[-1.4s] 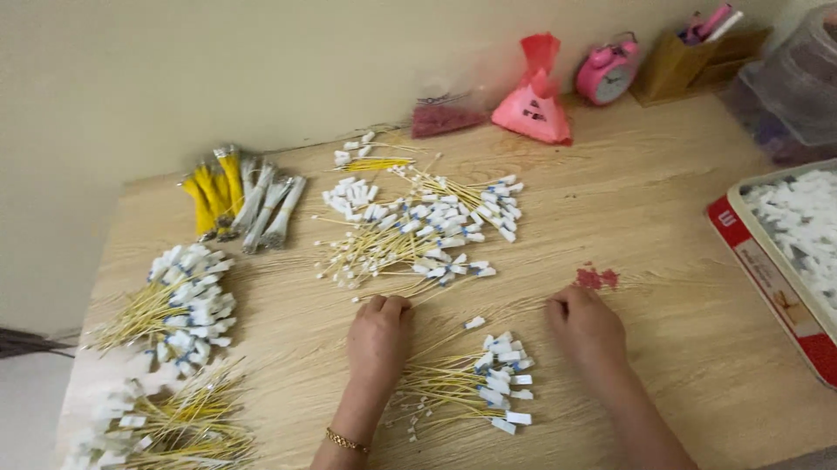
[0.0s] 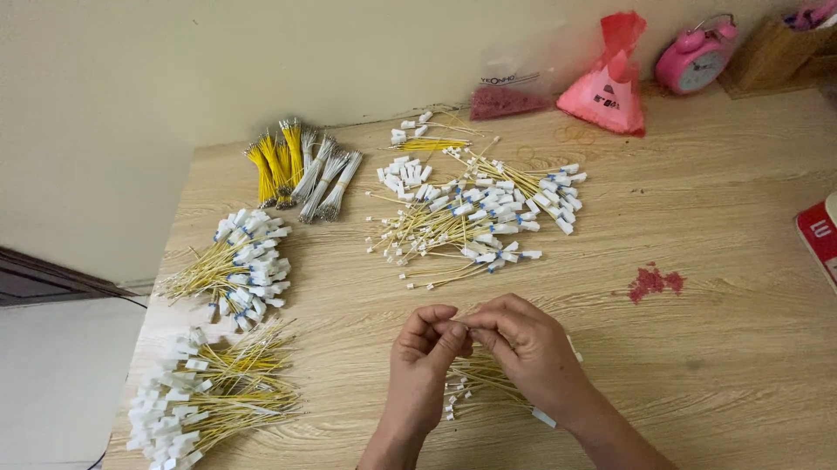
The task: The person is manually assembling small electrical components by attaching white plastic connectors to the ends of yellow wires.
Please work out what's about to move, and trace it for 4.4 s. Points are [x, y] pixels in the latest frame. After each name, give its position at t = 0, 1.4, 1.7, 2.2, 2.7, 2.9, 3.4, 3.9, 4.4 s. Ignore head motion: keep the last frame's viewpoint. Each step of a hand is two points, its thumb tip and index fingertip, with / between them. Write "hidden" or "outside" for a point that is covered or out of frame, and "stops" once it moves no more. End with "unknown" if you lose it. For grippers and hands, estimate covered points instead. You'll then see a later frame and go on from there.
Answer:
yellow wire with white connector: [517, 332] [476, 332] [476, 332] [476, 332] hidden hidden hidden hidden hidden
yellow wire with white connector: hidden [449, 268] [448, 277] [455, 273] [469, 277] [477, 325] [493, 336] stops
left hand: [458, 328]/[455, 313] [426, 328]/[423, 321] [426, 295]/[421, 289] [411, 286]/[407, 277] [438, 304]/[439, 301] [450, 318]/[450, 309] [454, 327]/[452, 313] [460, 336]/[456, 318] [455, 339]/[449, 317]
right hand: [473, 333]/[465, 324] [613, 295]/[623, 291] [612, 291]/[621, 294] [586, 301]/[589, 293] [518, 323]/[512, 317] [495, 338]/[484, 327] [480, 338]/[477, 329] [476, 343]/[476, 329] [479, 348]/[468, 338]

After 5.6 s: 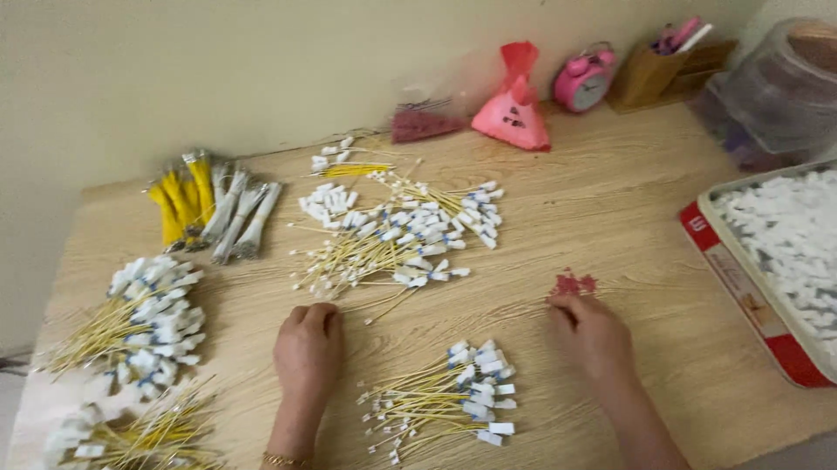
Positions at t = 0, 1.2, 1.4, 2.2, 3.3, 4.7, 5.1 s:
yellow wire with white connector: [373, 302] [383, 307] [383, 314] [412, 346] [426, 353] [432, 366] [433, 368]
left hand: [336, 314]/[331, 311] [356, 330]/[357, 324] [353, 320]/[353, 309] [383, 342]/[390, 330] [403, 362]/[392, 338] [392, 367]/[385, 336] [397, 371]/[391, 342]
right hand: [544, 316]/[545, 305] [526, 306]/[527, 301] [491, 313]/[483, 306] [431, 343]/[424, 337] [415, 360]/[408, 352] [416, 372]/[413, 364] [414, 375]/[409, 369]

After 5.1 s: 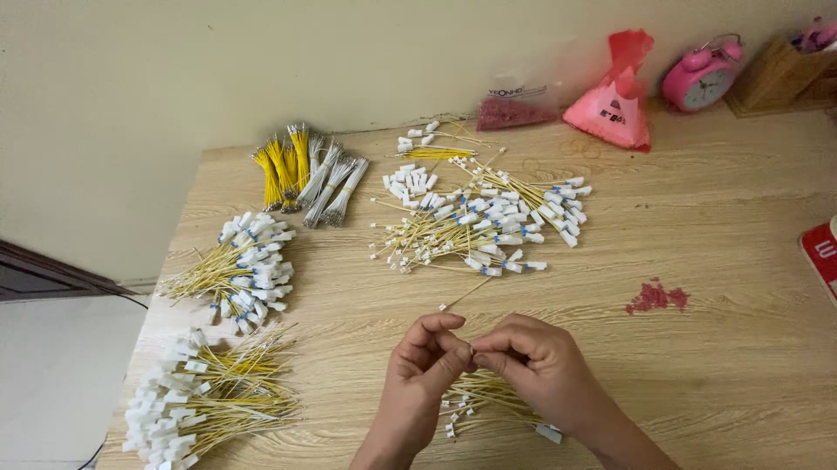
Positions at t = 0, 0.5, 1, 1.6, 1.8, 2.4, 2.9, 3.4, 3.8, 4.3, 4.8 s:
yellow wire with white connector: [500, 356] [497, 358] [500, 355] [483, 355] hidden hidden hidden hidden hidden hidden hidden
yellow wire with white connector: [469, 290] [469, 290] [469, 290] [469, 290] [469, 290] [473, 290] [478, 289] [471, 297] [517, 318] [498, 336] [499, 350]
left hand: [462, 352]/[459, 324] [455, 350]/[453, 322] [459, 352]/[454, 318] [436, 368]/[436, 355] [422, 334]/[417, 325] [444, 309]/[438, 303] [447, 315]/[446, 307] [444, 321]/[445, 314] [462, 328]/[460, 312] [467, 341]/[461, 314] [466, 346]/[462, 315]
right hand: [480, 359]/[476, 352] [478, 357]/[473, 349] [485, 359]/[475, 351] [516, 341]/[511, 327] [628, 324]/[634, 315] [643, 322]/[652, 319] [576, 315]/[582, 306] [561, 314]/[562, 315] [495, 335]/[487, 324] [483, 345]/[478, 330] [480, 351]/[474, 342]

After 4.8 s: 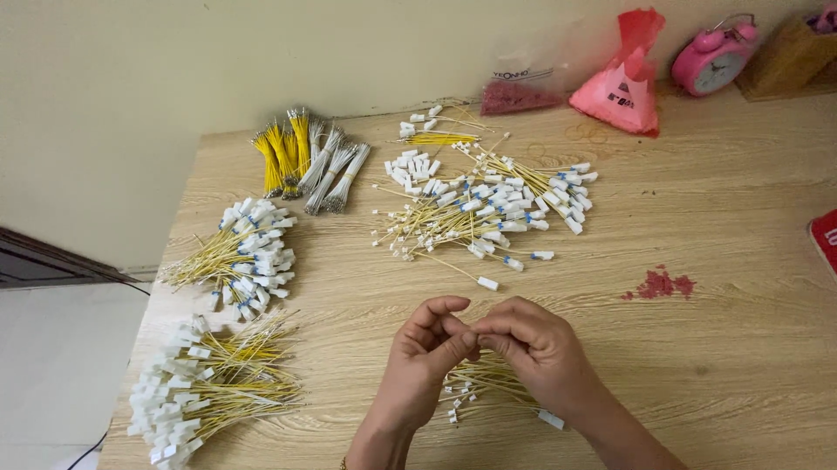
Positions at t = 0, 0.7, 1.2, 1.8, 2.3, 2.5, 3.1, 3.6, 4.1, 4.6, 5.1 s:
yellow wire with white connector: [452, 268] [452, 268] [452, 268] [452, 268] [447, 276] [453, 274] [512, 304] [497, 329] [499, 335] [516, 337] hidden
left hand: [469, 335]/[465, 304] [448, 341]/[451, 314] [406, 262]/[398, 253] [399, 260]/[393, 246] [404, 275]/[402, 272] [411, 277]/[409, 272] [452, 316]/[448, 295] [461, 326]/[457, 300] [468, 334]/[462, 304] [461, 344]/[464, 314] [454, 243]/[460, 226]
right hand: [483, 341]/[477, 331] [472, 348]/[465, 335] [628, 316]/[630, 301] [630, 324]/[632, 312] [607, 317]/[613, 312] [593, 313]/[595, 308] [482, 328]/[475, 319] [481, 331]/[472, 318] [478, 339]/[476, 331] [475, 349]/[468, 340] [633, 312]/[642, 303]

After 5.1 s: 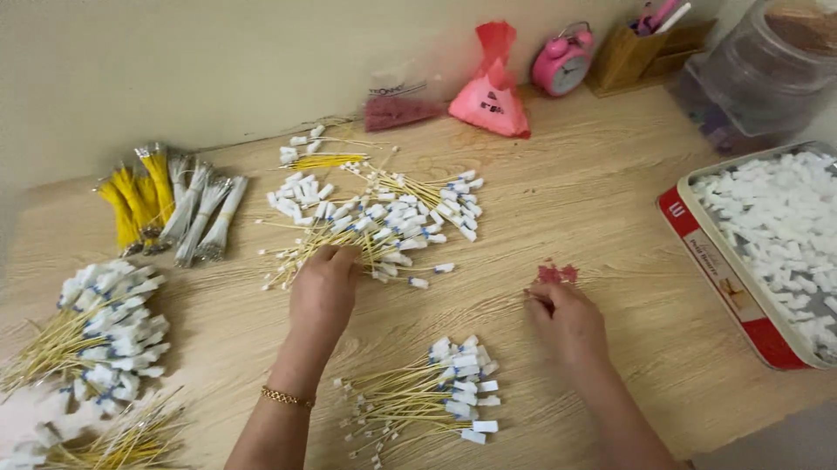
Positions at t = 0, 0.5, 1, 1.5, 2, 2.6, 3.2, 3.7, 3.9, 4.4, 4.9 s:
yellow wire with white connector: [385, 270] [390, 286] [378, 310] [384, 312] [393, 349] [388, 353] [389, 356] [408, 360] [407, 363] [409, 362] [521, 361]
left hand: [352, 266]/[356, 248] [355, 302]/[355, 287] [342, 346]/[342, 330] [350, 346]/[350, 336] [358, 347]/[362, 337] [364, 351]/[363, 337] [363, 356]/[361, 337] [367, 369]/[360, 338] [361, 379]/[353, 344] [336, 334]/[342, 316] [374, 276]/[362, 270]
right hand: [530, 300]/[536, 290] [524, 309]/[526, 298] [502, 319]/[505, 315] [503, 324]/[507, 318] [433, 335]/[430, 335] [395, 347]/[387, 338] [378, 360]/[376, 349] [378, 371]/[371, 359] [388, 380]/[377, 376] [385, 390]/[371, 375] [545, 302]/[546, 287]

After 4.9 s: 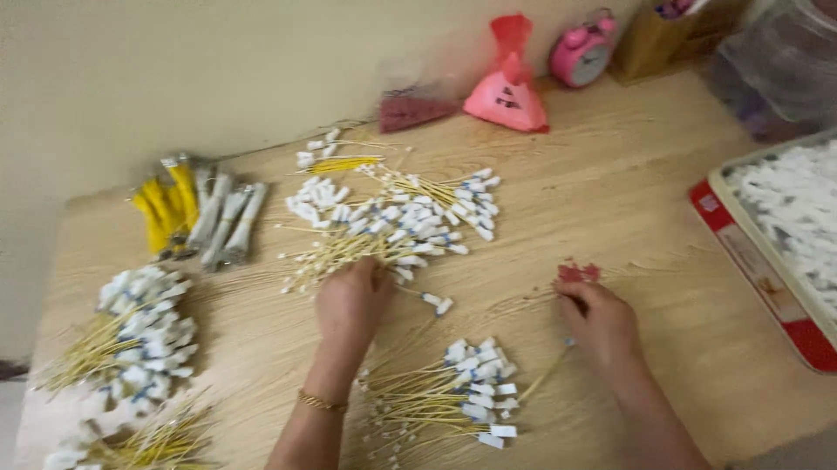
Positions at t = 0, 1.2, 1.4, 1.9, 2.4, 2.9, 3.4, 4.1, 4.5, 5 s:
yellow wire with white connector: hidden [399, 350] [400, 356] [408, 360] [413, 364] [420, 364] [434, 395] [431, 401] [433, 417] [432, 394]
left hand: [388, 279]/[376, 273] [364, 352]/[366, 341] [372, 358]/[376, 346] [382, 361]/[387, 347] [383, 363]/[380, 343] [390, 372]/[383, 344] [395, 416]/[391, 380] [385, 407]/[371, 373] [397, 424]/[388, 389] [395, 407]/[385, 368]
right hand: [563, 301]/[563, 286] [420, 352]/[413, 349] [414, 351]/[409, 351] [416, 350]/[412, 345] [412, 360]/[400, 346] [404, 373]/[397, 362] [420, 405]/[412, 391] [417, 398]/[412, 385] [409, 430]/[399, 417] [411, 401]/[408, 397]

